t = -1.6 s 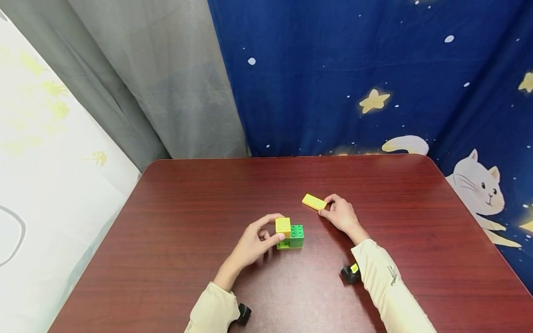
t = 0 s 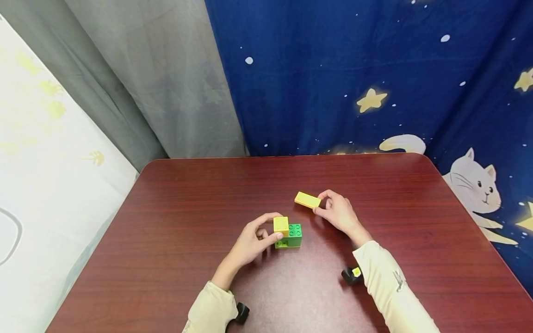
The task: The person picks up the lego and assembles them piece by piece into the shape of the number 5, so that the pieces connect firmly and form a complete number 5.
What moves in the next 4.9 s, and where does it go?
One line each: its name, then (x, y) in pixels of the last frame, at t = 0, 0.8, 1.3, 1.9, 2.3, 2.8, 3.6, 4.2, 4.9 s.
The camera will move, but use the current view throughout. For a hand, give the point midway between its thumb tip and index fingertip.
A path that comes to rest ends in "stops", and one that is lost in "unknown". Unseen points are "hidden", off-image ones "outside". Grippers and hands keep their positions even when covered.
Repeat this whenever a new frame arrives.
long flat yellow lego brick: (307, 200) (305, 200) (305, 201) (302, 203) (298, 209) (295, 217) (291, 221) stops
right hand: (312, 206) (311, 205) (311, 206) (308, 208) (305, 213) (301, 221) (298, 225) stops

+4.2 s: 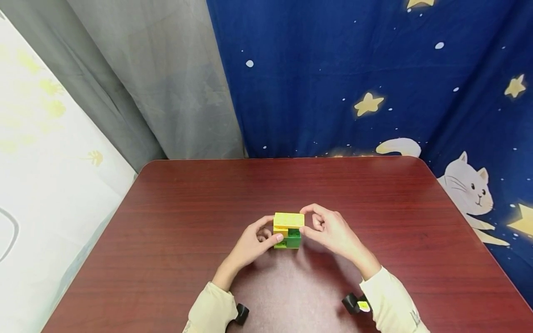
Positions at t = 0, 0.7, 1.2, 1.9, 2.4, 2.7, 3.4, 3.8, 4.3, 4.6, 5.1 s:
right hand: (296, 224) (294, 224) (294, 225) (295, 225) (294, 224) (294, 226) (295, 226) (297, 232) stops

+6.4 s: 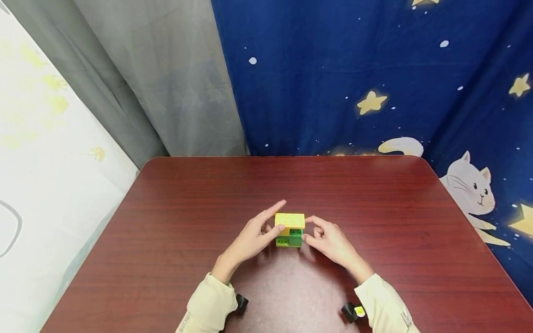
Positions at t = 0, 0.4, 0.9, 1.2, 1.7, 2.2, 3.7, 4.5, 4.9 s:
long flat yellow lego brick: (290, 220) (290, 220) (290, 219) (290, 217) (291, 208) (293, 202) stops
green and yellow lego assembly: (289, 237) (289, 236) (290, 236) (289, 234) (290, 230) (292, 227) (296, 225) stops
left hand: (280, 216) (272, 231) (273, 231) (272, 229) (273, 222) (276, 220) (281, 221) stops

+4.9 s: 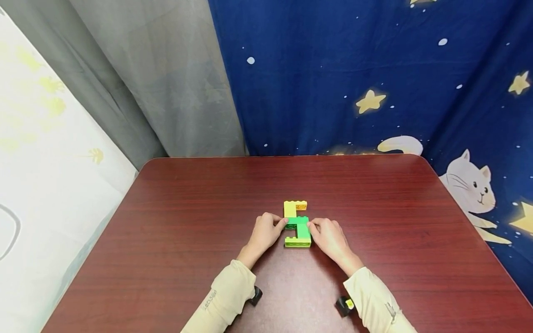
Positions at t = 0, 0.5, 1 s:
right hand: (303, 226) (313, 217) (310, 214)

